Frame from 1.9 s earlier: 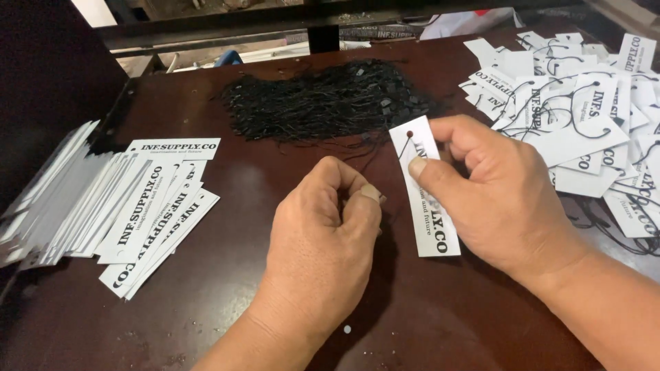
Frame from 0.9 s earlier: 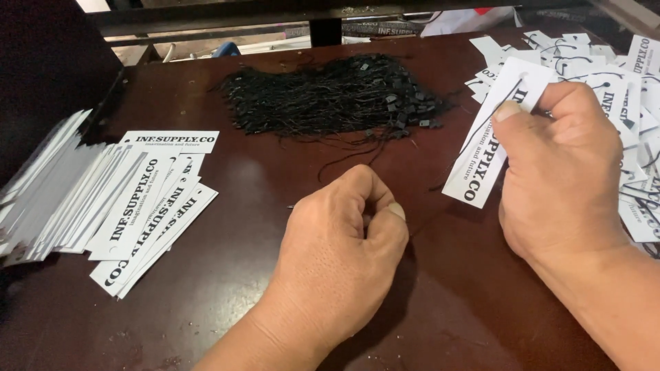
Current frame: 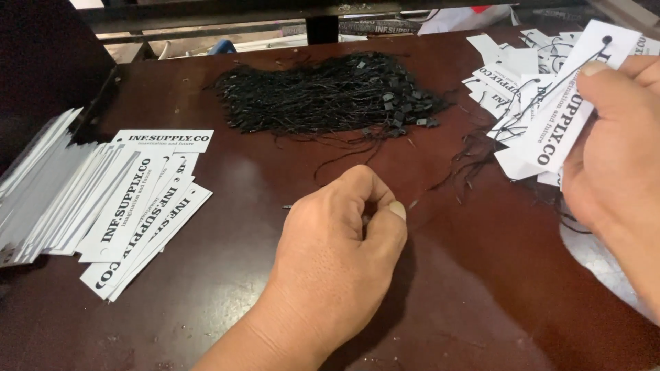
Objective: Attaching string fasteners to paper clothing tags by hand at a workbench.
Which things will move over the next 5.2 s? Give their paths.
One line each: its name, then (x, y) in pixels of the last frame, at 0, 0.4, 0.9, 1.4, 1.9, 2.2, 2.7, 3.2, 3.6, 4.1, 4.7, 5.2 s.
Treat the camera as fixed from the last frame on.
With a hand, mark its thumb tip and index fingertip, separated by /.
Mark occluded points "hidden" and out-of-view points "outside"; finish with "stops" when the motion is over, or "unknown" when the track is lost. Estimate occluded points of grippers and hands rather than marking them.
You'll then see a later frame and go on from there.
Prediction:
white printed paper tag: (577, 95) (577, 121) stops
black string fastener: (528, 108) (536, 96) stops
black string fastener: hidden hidden hidden hidden hidden hidden hidden hidden (416, 130) (403, 158) (424, 164) (423, 146)
left hand: (387, 207)/(379, 231) (271, 193)/(264, 185) (188, 206)/(210, 187) (218, 206)/(220, 185) (272, 198)/(269, 185) (327, 152)/(327, 142) (334, 163)/(338, 152) (342, 165)/(343, 152) (350, 163)/(349, 150) (365, 177)/(368, 135) (417, 185)/(426, 112) (379, 163)/(385, 163)
right hand: (595, 70)/(608, 66) (633, 115)/(631, 117) (283, 204)/(292, 200) (311, 227)/(304, 195) (439, 144)/(433, 123) (440, 139)/(442, 142) (454, 130)/(463, 148) (456, 134)/(442, 127) (449, 136)/(443, 130) (422, 150)/(407, 144) (431, 155)/(423, 151) (443, 146)/(444, 133)

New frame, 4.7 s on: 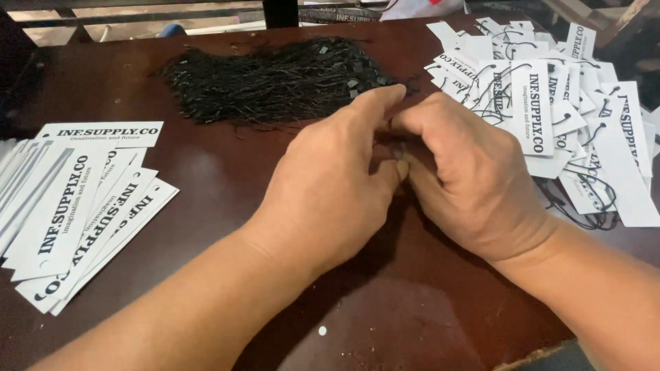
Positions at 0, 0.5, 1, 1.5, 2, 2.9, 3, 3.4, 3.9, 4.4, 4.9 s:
black string fastener: (398, 150) (395, 133) (450, 118) (465, 114) (448, 126) (408, 162) (410, 161) (401, 146) (397, 148) (402, 166) (393, 183)
left hand: (391, 172)/(397, 96) (352, 152)/(357, 151) (304, 118)/(316, 125) (272, 102)/(285, 103) (293, 89)/(288, 107) (393, 164)/(379, 187) (393, 164)/(381, 188) (401, 164)/(386, 188) (399, 162)/(379, 189) (392, 165)/(375, 188) (336, 146)/(338, 154)
right hand: (405, 141)/(397, 136) (415, 131)/(415, 118) (471, 96)/(482, 85) (494, 92)/(504, 82) (475, 112)/(467, 100) (404, 156)/(403, 130) (405, 154)/(404, 134) (407, 139)/(412, 145) (405, 143)/(406, 155) (400, 163)/(404, 168) (413, 158)/(414, 158)

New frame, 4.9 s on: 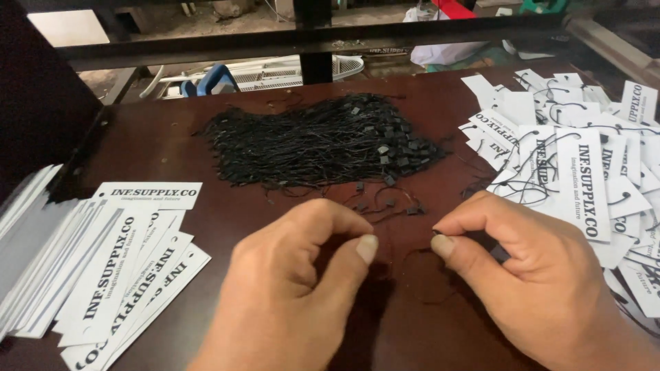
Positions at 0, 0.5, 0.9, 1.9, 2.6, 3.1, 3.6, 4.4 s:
white printed paper tag: (150, 276) (150, 276) (173, 258) (169, 268) (90, 238) (184, 232) (341, 256) (419, 257)
black string fastener: (421, 266) (433, 270) (430, 272) (432, 271) (432, 268) (431, 268) (427, 272) (445, 261)
left hand: (360, 238)/(362, 243) (149, 265)/(124, 243) (173, 274)/(154, 276) (197, 276)/(147, 273) (94, 187)/(108, 211) (177, 185)/(188, 181) (331, 238)/(359, 193) (414, 261)/(454, 226)
right hand: (442, 241)/(443, 241) (457, 223)/(457, 227) (456, 226)/(456, 227) (456, 228)/(454, 234) (455, 227)/(453, 234) (451, 223)/(449, 229) (436, 225)/(434, 228) (457, 202)/(455, 214)

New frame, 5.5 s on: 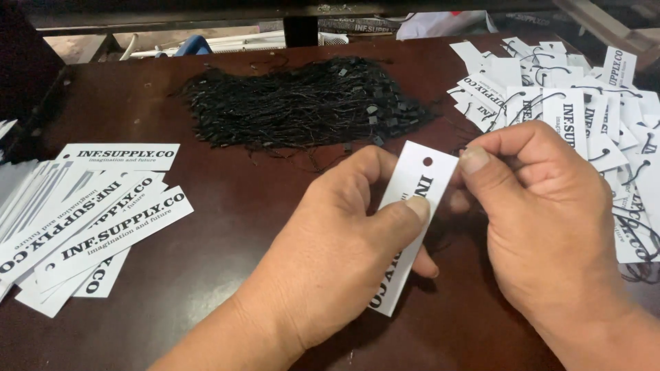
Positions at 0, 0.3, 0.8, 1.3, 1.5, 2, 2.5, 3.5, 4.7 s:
white printed paper tag: (409, 227) (394, 213) (361, 178) (369, 182) (360, 175) (364, 171) (377, 172) (442, 253) (471, 265)
black string fastener: (454, 201) (457, 177) (422, 202) (423, 199) (418, 197) (406, 199) (416, 208) (436, 189) hidden
left hand: (421, 204)/(434, 200) (417, 200)/(420, 196) (416, 176)/(410, 188) (411, 180)/(396, 216) (400, 169)/(386, 210) (385, 177)/(369, 207) (400, 169)/(387, 197) (430, 194)/(450, 171) (416, 194)/(398, 202)
right hand: (467, 151)/(466, 160) (488, 143)/(490, 146) (430, 198)/(438, 191) (429, 198)/(438, 190) (433, 190)/(440, 186) (426, 199)/(430, 172) (430, 193)/(436, 200) (452, 180)/(449, 184) (441, 215)/(412, 203)

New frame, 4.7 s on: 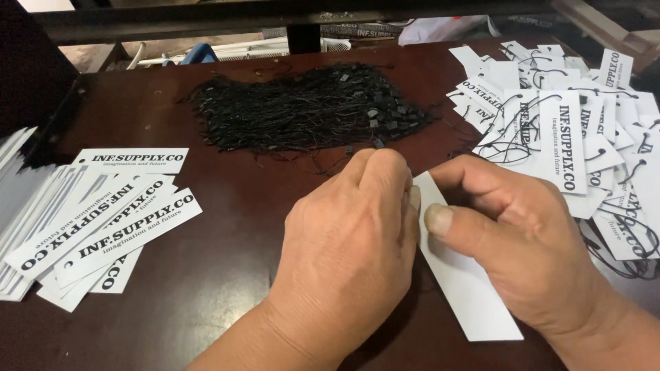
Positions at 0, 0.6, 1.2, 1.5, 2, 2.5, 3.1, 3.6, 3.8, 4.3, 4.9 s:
white printed paper tag: (461, 258) (455, 203) (479, 192) (490, 169) (515, 152) (599, 109) (575, 131) stops
black string fastener: hidden (408, 150) (377, 130) (489, 117) (507, 121) (530, 118) (558, 114) stops
black string fastener: hidden hidden hidden hidden hidden (389, 176) (389, 176) (389, 176) (389, 176) (389, 176) (378, 191)
left hand: (410, 192)/(393, 200) (337, 162)/(324, 162) (268, 121)/(254, 131) (306, 138)/(304, 151) (361, 174)/(362, 186) (295, 148)/(308, 152) (274, 144)/(286, 137) (278, 145)/(289, 145) (284, 150)/(300, 155) (300, 157)/(310, 168) (310, 169)/(326, 178)
right hand: (433, 212)/(407, 201) (456, 168)/(453, 152) (492, 151)/(508, 132) (499, 151)/(521, 117) (519, 154)/(542, 113) (646, 73)/(635, 87) (422, 167)/(408, 148) (368, 160)/(354, 143) (383, 179)/(374, 162) (425, 179)/(415, 173) (409, 191)/(416, 200)

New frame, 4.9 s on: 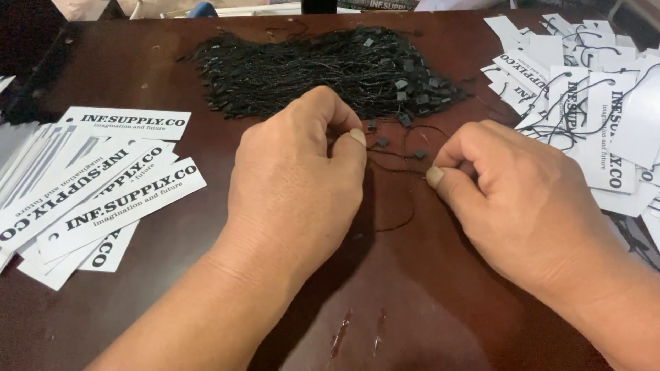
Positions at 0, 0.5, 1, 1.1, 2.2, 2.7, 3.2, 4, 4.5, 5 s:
black string fastener: (412, 171) (423, 151) (541, 114) (560, 120) (489, 161) (468, 174) (425, 161) (407, 177) (404, 180) (423, 169)
left hand: (337, 141)/(354, 152) (412, 167)/(424, 102) (343, 119)/(351, 133) (337, 118)/(345, 131) (340, 134)/(371, 121) (363, 145)/(379, 130) (386, 154)/(399, 126) (394, 163)/(419, 109) (392, 160)/(417, 110) (371, 108)/(382, 88)
right hand: (442, 173)/(448, 184) (435, 131)/(429, 126) (576, 104)/(576, 84) (598, 110)/(599, 91) (529, 162)/(512, 152) (504, 176)/(487, 173) (456, 161)/(440, 132) (399, 178)/(396, 183) (401, 185)/(402, 200) (436, 155)/(430, 158)

